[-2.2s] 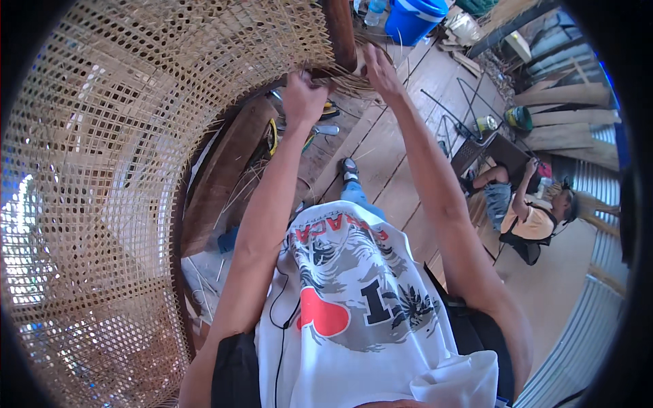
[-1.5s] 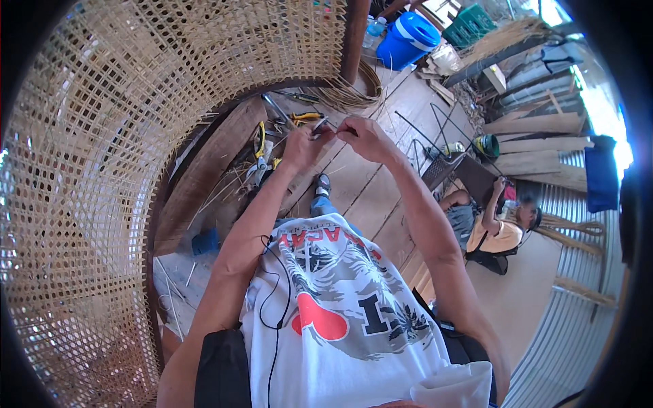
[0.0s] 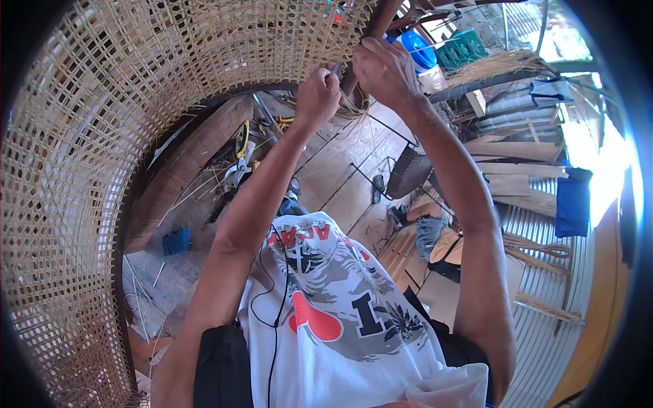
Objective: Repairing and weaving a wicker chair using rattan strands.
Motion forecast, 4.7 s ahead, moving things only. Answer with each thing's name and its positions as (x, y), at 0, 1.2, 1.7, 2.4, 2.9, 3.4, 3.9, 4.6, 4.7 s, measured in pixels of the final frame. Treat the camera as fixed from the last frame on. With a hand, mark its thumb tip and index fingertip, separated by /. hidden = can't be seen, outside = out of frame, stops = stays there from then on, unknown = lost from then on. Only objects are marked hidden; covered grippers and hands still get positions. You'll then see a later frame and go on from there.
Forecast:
small pointed metal weaving tool: (335, 71) (337, 73) (331, 73) (273, 111) (327, 79) (329, 73) (316, 80) (297, 91) (307, 83)
short rattan strand: (423, 48) hidden hidden (293, 110) hidden hidden hidden hidden hidden
left hand: (316, 77)/(315, 86) (321, 79)/(318, 87) (313, 78)/(308, 80) (271, 120)/(260, 125) (313, 91)/(311, 97) (314, 80)/(312, 80) (306, 74)/(298, 81) (277, 104)/(270, 107) (286, 96)/(282, 98)
right hand: (335, 59)/(341, 57) (337, 53)/(330, 46) (327, 60)/(322, 52) (283, 103)/(278, 96) (335, 69)/(334, 63) (329, 70)/(329, 65) (325, 74)/(321, 70) (317, 81)/(312, 81) (319, 73)/(317, 71)

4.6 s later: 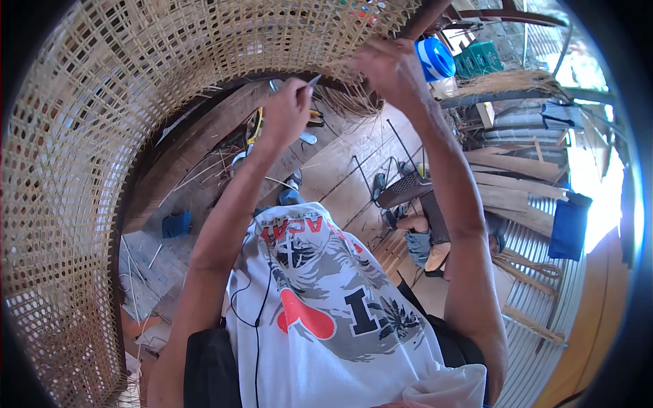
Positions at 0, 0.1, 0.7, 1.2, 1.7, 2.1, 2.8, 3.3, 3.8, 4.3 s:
small pointed metal weaving tool: (313, 82) (324, 75) (332, 75) (264, 89) (288, 80) (311, 75) (307, 73) (254, 93) (270, 82) (275, 91)
short rattan strand: hidden hidden (339, 72) (294, 80) (300, 70) (328, 63) (373, 54) (275, 84) (286, 74) (291, 94)
left hand: (292, 93)/(285, 95) (302, 86)/(297, 87) (312, 72)/(312, 77) (263, 93)/(250, 100) (268, 91)/(265, 97) (291, 85)/(291, 91) (288, 70)/(293, 80) (246, 101)/(236, 106) (253, 92)/(251, 94) (258, 102)/(258, 103)
right hand: (336, 73)/(330, 72) (338, 65)/(335, 63) (328, 70)/(329, 65) (318, 74)/(320, 65) (303, 73)/(302, 72) (310, 69)/(312, 66) (293, 74)/(296, 70) (301, 78)/(300, 72) (286, 79)/(288, 74) (282, 95)/(276, 84)

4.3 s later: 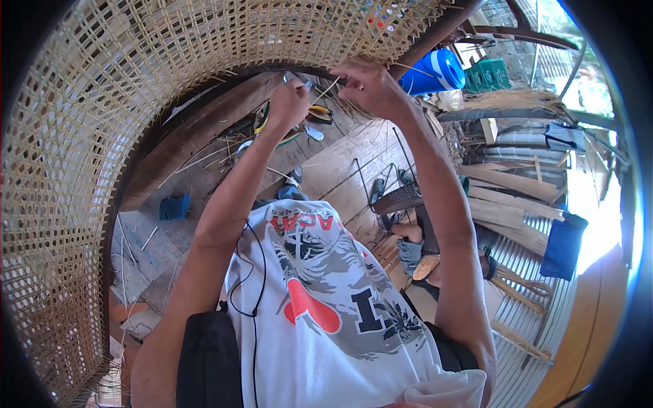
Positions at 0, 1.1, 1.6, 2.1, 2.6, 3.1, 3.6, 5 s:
small pointed metal weaving tool: (306, 85) (334, 72) (333, 71) (315, 79) (294, 91) (323, 72) hidden (322, 70)
short rattan strand: (325, 91) hidden hidden hidden (316, 84) hidden hidden (403, 60)
left hand: (288, 92)/(286, 92) (317, 75)/(315, 78) (322, 71)/(321, 76) (317, 69)/(310, 75) (292, 92)/(283, 92) (308, 75)/(308, 77) (310, 74)/(309, 78) (313, 71)/(297, 74)
right hand: (321, 91)/(316, 78) (338, 70)/(340, 69) (335, 74)/(337, 71) (330, 71)/(332, 69) (310, 81)/(309, 78) (318, 68)/(322, 67) (318, 71)/(319, 66) (390, 65)/(390, 68)

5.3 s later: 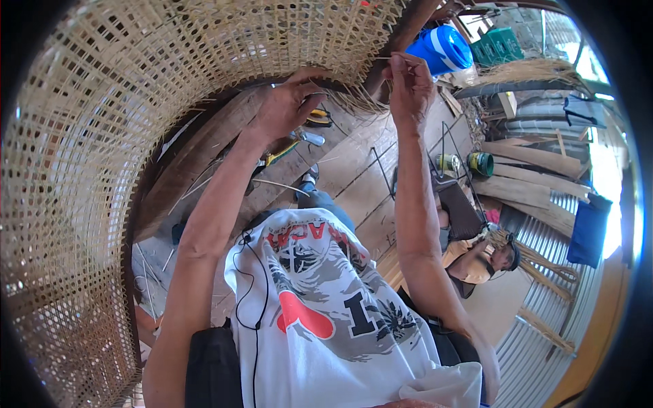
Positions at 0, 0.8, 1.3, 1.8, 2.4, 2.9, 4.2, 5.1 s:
small pointed metal weaving tool: (309, 97) hidden hidden (361, 72) (350, 59) hidden hidden (273, 78)
short rattan strand: (382, 58) (392, 67) (405, 63) (389, 58) (360, 57) (370, 59) hidden hidden
left hand: (302, 97)/(298, 92) (298, 96)/(291, 94) (275, 113)/(257, 115) (370, 68)/(365, 59) (344, 62)/(333, 61) (345, 63)/(338, 56) (264, 83)/(249, 81) (267, 82)/(259, 87)
right hand: (374, 61)/(376, 60) (382, 62)/(385, 60) (406, 55)/(405, 51) (382, 51)/(380, 49) (391, 27)/(370, 21) (375, 22)/(345, 26) (359, 50)/(361, 29) (332, 71)/(333, 56)

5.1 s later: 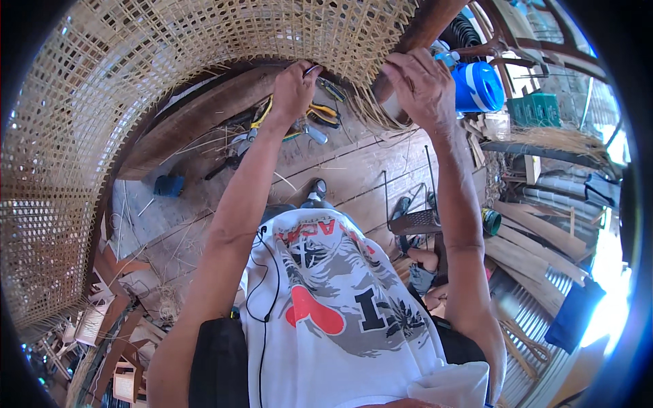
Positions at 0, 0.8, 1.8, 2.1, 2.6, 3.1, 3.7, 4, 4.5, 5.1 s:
small pointed metal weaving tool: (310, 69) (302, 78) (305, 80) (304, 83) (301, 85) (297, 85) (293, 84) (293, 84) (297, 87) (259, 78)
left hand: (303, 71)/(295, 74) (296, 72)/(280, 81) (299, 81)/(294, 78) (297, 81)/(292, 78) (294, 83)/(289, 79) (289, 84)/(285, 82) (285, 82)/(283, 81) (285, 82)/(280, 81) (286, 82)/(281, 79) (260, 75)/(263, 74)
right hand: (365, 75)/(370, 60) (368, 80)/(363, 69) (367, 73)/(365, 69) (368, 78)/(368, 67) (366, 69)/(367, 66) (366, 75)/(366, 71) (363, 68)/(397, 43) (362, 67)/(396, 42) (364, 64)/(421, 50) (342, 91)/(372, 73)

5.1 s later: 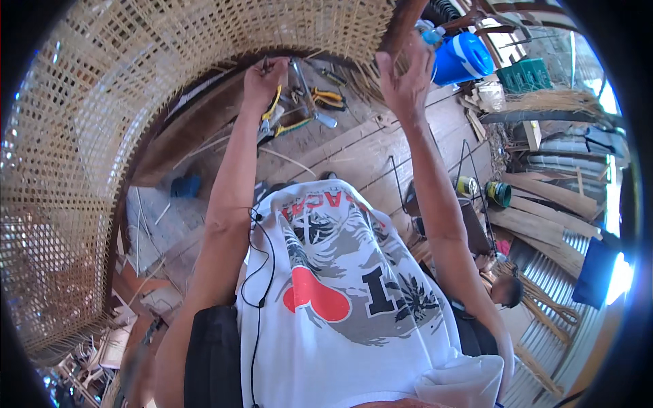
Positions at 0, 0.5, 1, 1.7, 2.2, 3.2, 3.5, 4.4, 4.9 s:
small pointed metal weaving tool: (267, 66) (265, 64) (263, 61) (284, 56) (284, 53) (180, 163) (290, 84) hidden hidden
black and yellow screwdriver: hidden (242, 154) (266, 137) (354, 77) (352, 73) (254, 145) (270, 135) stops
left hand: (268, 63)/(271, 63) (223, 107)/(213, 114) (263, 64)/(255, 68) (280, 62)/(278, 65) (280, 60)/(277, 62) (169, 157)/(170, 160) (285, 83)/(281, 77) (308, 58)/(306, 52) (307, 60)/(310, 51)
right hand: (351, 64)/(374, 45) (259, 132)/(244, 112) (280, 146)/(272, 124) (319, 80)/(326, 70) (317, 77)/(323, 67) (231, 155)/(231, 129) (314, 94)/(314, 80) (318, 53)/(325, 53) (309, 52)/(316, 48)

